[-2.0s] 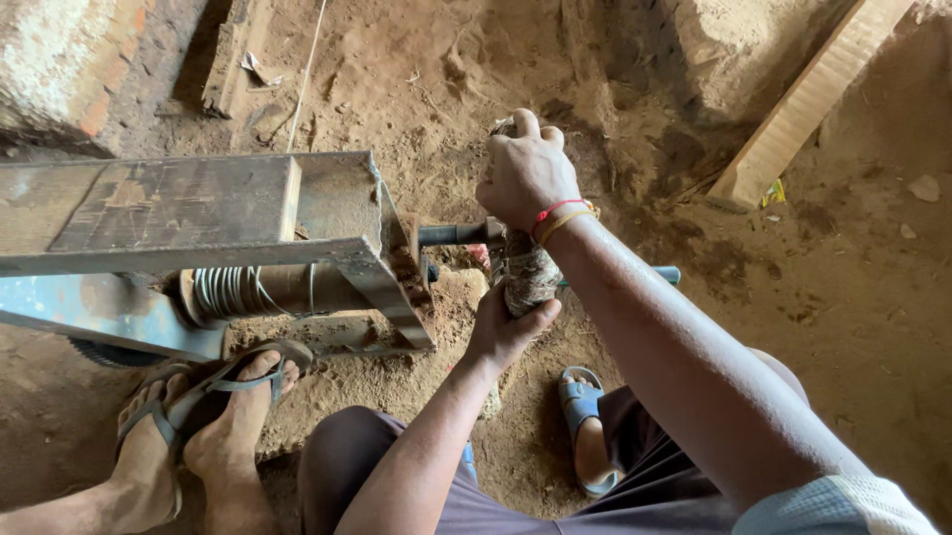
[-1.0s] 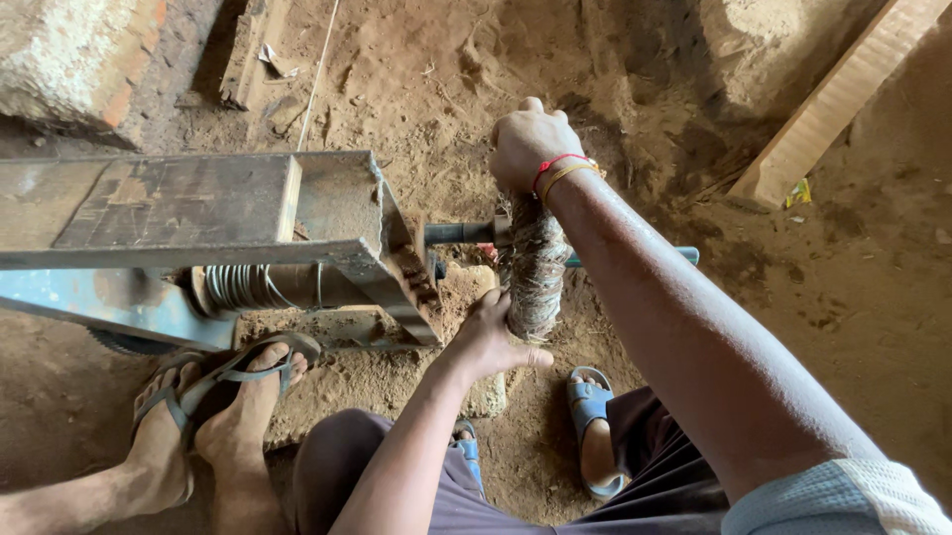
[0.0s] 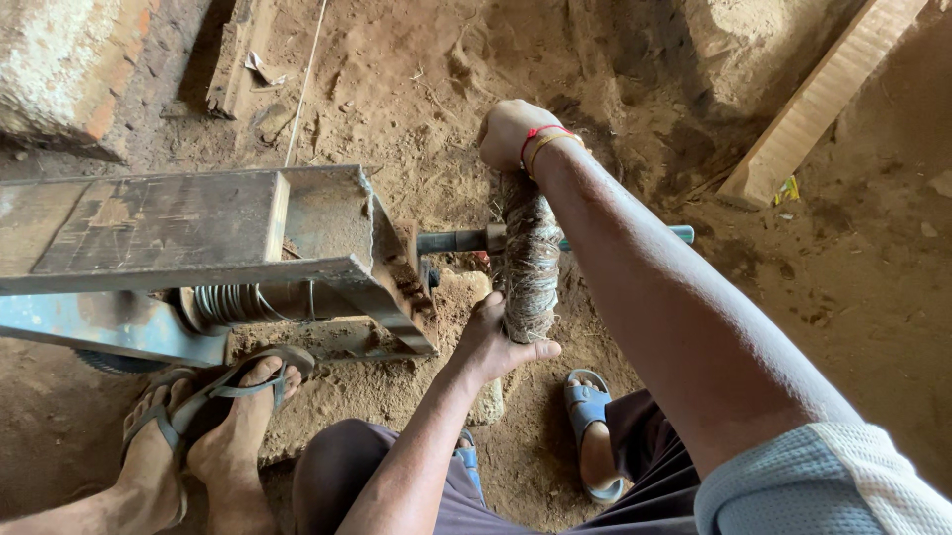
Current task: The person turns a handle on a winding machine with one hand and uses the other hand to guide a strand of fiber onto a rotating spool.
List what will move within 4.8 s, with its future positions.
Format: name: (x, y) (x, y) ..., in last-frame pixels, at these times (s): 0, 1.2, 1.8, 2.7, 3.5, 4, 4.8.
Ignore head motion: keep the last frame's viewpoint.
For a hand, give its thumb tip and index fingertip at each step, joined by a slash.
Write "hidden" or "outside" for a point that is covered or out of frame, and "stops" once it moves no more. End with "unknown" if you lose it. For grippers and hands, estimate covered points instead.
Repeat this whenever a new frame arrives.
left hand: (559, 353)/(537, 308) (539, 329)/(545, 304) (541, 316)/(547, 308) (525, 325)/(512, 273) (518, 305)/(510, 271) (520, 321)/(511, 281) (538, 342)/(525, 324)
right hand: (489, 150)/(486, 147) (494, 145)/(478, 146) (502, 143)/(482, 142) (481, 110)/(482, 101) (563, 131)/(588, 148) (561, 115)/(589, 139) (562, 96)/(587, 121)

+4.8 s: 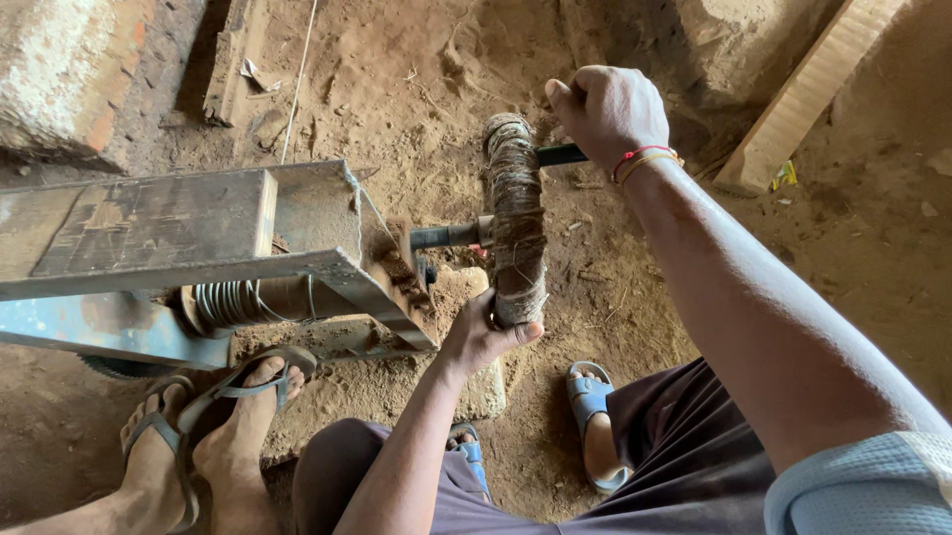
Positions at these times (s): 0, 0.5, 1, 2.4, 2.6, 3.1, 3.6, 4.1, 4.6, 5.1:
left hand: (535, 331)/(523, 315) (533, 322)/(523, 313) (528, 319)/(528, 308) (545, 331)/(539, 303) (550, 332)/(539, 302) (544, 314)/(531, 297) (543, 302)/(527, 302) (534, 358)/(524, 305) (541, 354)/(511, 288) (552, 347)/(530, 309)
right hand: (549, 85)/(576, 109) (548, 68)/(575, 99) (547, 65)/(575, 93) (543, 64)/(569, 91) (541, 66)/(566, 90) (536, 119)/(556, 110) (526, 132)/(549, 130) stops

